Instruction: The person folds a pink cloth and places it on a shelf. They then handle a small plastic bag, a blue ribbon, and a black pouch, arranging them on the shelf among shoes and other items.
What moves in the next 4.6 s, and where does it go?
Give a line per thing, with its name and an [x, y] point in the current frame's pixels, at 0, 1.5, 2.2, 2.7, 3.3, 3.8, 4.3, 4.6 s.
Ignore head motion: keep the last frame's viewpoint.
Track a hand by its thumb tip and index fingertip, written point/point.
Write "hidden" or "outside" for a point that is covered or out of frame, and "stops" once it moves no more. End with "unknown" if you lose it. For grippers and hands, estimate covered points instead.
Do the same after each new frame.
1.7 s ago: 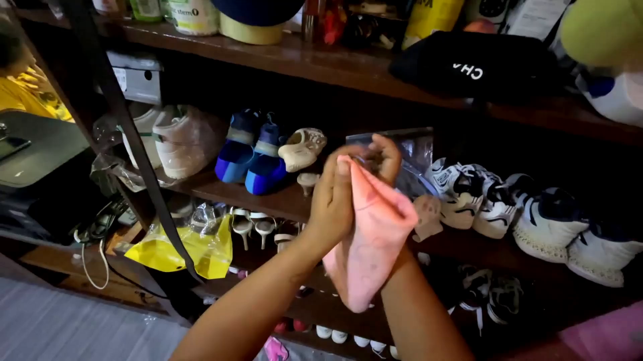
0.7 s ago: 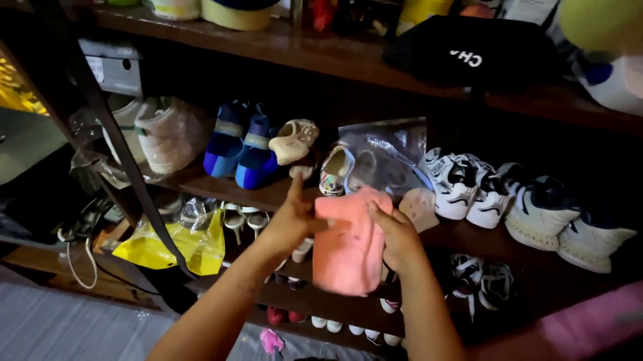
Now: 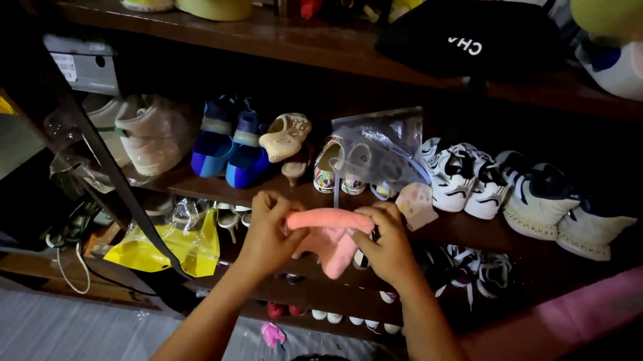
pink cloth: [330, 235] [301, 160] stops
translucent plastic bag: [380, 148] [379, 133] [388, 147] [390, 122] [360, 218] [352, 215] [343, 232] [340, 218]
left hand: [307, 227]/[301, 212] [371, 191]/[382, 165] [374, 157]/[378, 142] [343, 125]/[349, 116] [317, 224]/[305, 184] [308, 218]/[308, 190] [296, 215]/[289, 197] [284, 215]/[271, 214]
right hand: [352, 233]/[357, 212] [382, 196]/[387, 168] [407, 213]/[423, 181] [408, 177]/[449, 154] [407, 194]/[378, 183] [410, 219]/[413, 215] [405, 228]/[417, 203] [410, 226]/[422, 225]

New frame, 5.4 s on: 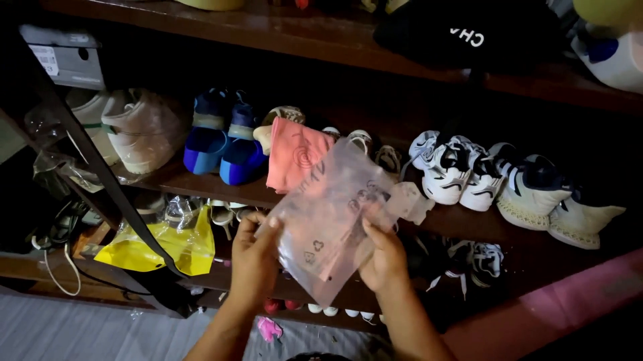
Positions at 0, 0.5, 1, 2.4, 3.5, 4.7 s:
translucent plastic bag: [330, 219] [323, 230] [325, 232] [349, 264] [340, 232] [329, 251]
left hand: [277, 221]/[267, 228] [309, 235]/[298, 215] [292, 218]/[298, 220] [302, 235]/[307, 238] [315, 228]/[311, 217] [317, 242]/[318, 242]
right hand: [364, 221]/[361, 200] [344, 234]/[350, 212] [358, 220]/[355, 223] [386, 237]/[382, 236] [369, 241]/[371, 220] [360, 239]/[357, 228]

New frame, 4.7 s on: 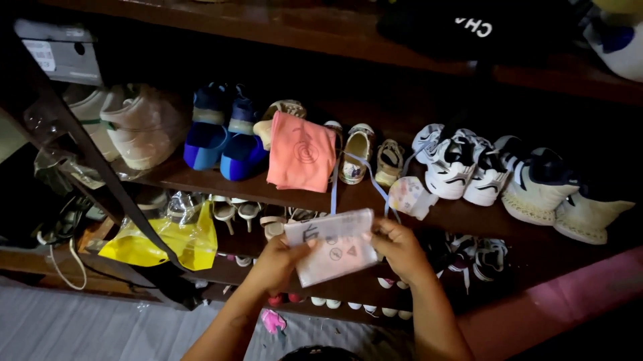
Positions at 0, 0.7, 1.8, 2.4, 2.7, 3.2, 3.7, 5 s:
translucent plastic bag: [333, 247] [339, 234] [333, 222] [390, 200] [399, 198] [408, 180] [396, 131] [384, 139]
blue ribbon: [371, 173] [371, 173] [386, 194] [439, 244] [431, 253] [435, 269] [386, 237] [367, 209]
star-shaped paper tag: [411, 197] [406, 190] [318, 229] [374, 199] [383, 196] [401, 179] [384, 130] [373, 135]
left hand: [321, 239]/[321, 238] [319, 228]/[321, 246] [311, 219]/[314, 226] [369, 193]/[370, 193] [369, 187]/[368, 189] [392, 176]/[375, 162] [377, 127]/[358, 107] [363, 170]/[366, 175]
right hand: [364, 234]/[361, 224] [417, 210]/[413, 208] [412, 203]/[409, 198] [441, 197]/[444, 182] [435, 179]/[426, 189] [407, 210]/[417, 184] [397, 176]/[397, 147] [395, 206]/[387, 197]

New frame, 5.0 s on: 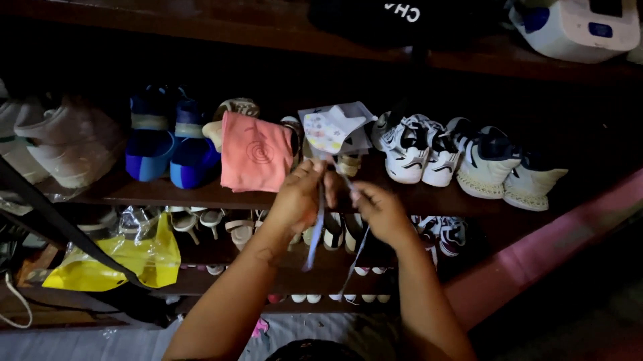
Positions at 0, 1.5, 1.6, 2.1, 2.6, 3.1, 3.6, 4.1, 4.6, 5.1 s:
translucent plastic bag: [345, 130] [345, 130] [345, 130] [345, 130] [345, 130] [345, 130] [345, 130] [345, 130] [345, 130] [331, 116]
blue ribbon: [321, 206] [331, 226] [329, 224] [320, 215] [300, 208] [335, 218] [328, 210] [324, 197] [329, 176] [323, 100]
left hand: [322, 164]/[325, 169] [328, 224]/[340, 223] [335, 232]/[341, 225] [319, 211]/[328, 211] [295, 190]/[302, 182] [338, 225]/[343, 233] [329, 207]/[337, 215] [322, 197]/[324, 196] [324, 175]/[329, 172] [321, 125]/[313, 112]
right hand: [357, 196]/[350, 188] [339, 213]/[334, 214] [338, 213]/[334, 211] [337, 210]/[333, 203] [329, 247]/[320, 244] [347, 202]/[340, 201] [335, 211]/[331, 216] [341, 205]/[336, 201] [334, 194]/[326, 188] [332, 107]/[329, 105]

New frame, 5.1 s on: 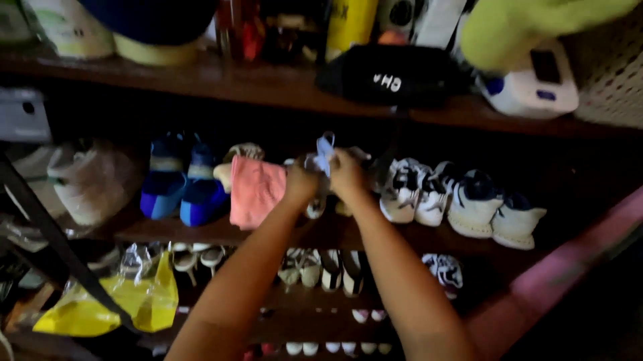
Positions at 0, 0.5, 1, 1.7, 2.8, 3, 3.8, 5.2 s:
translucent plastic bag: [332, 163] [335, 164] [337, 148] [246, 109] outside outside outside outside
blue ribbon: [325, 149] [334, 161] [328, 149] [249, 138] hidden hidden hidden hidden
star-shaped paper tag: [326, 168] [323, 163] [330, 151] [278, 140] outside outside hidden hidden
left hand: [323, 171]/[315, 160] [319, 168]/[290, 152] [331, 154]/[329, 150] [241, 118]/[237, 95] outside outside outside [276, 6]/outside
right hand: [332, 156]/[330, 154] [337, 172]/[337, 166] [326, 172]/[330, 167] [291, 169]/[289, 113] [280, 9]/outside outside outside [302, 1]/outside

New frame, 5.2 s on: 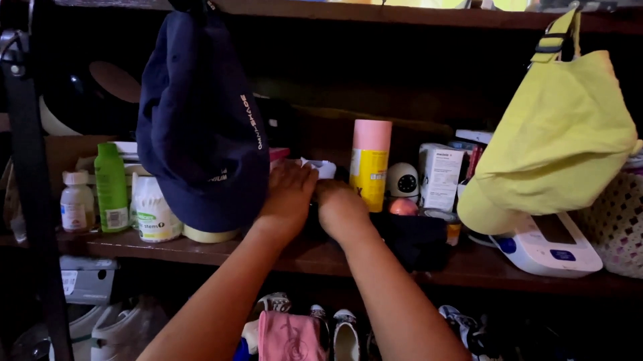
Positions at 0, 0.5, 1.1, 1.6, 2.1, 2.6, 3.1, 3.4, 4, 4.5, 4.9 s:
translucent plastic bag: [313, 168] [306, 172] [314, 168] [317, 169] [312, 172] [310, 184] hidden hidden hidden hidden hidden
black Chanel pouch: [407, 239] [407, 239] [407, 239] [407, 239] [407, 239] [383, 244] [390, 217] [371, 202] [363, 208] [373, 227] [359, 217]
left hand: [306, 191]/[316, 173] [293, 196]/[302, 185] [296, 192]/[306, 174] [299, 212]/[299, 170] [338, 212]/[346, 185] [369, 238]/[362, 225] [342, 166]/[347, 148] [322, 145]/[323, 129] [317, 146]/[313, 138] [302, 144]/[301, 155] [294, 128]/[284, 146]
right hand: [324, 193]/[318, 186] [311, 196]/[309, 195] [316, 196]/[318, 183] [304, 207]/[308, 171] [346, 219]/[347, 178] [397, 240]/[391, 220] [406, 219]/[464, 174] [409, 226]/[428, 226] [351, 302]/[365, 239] [437, 205]/[425, 190] [447, 161]/[434, 149]

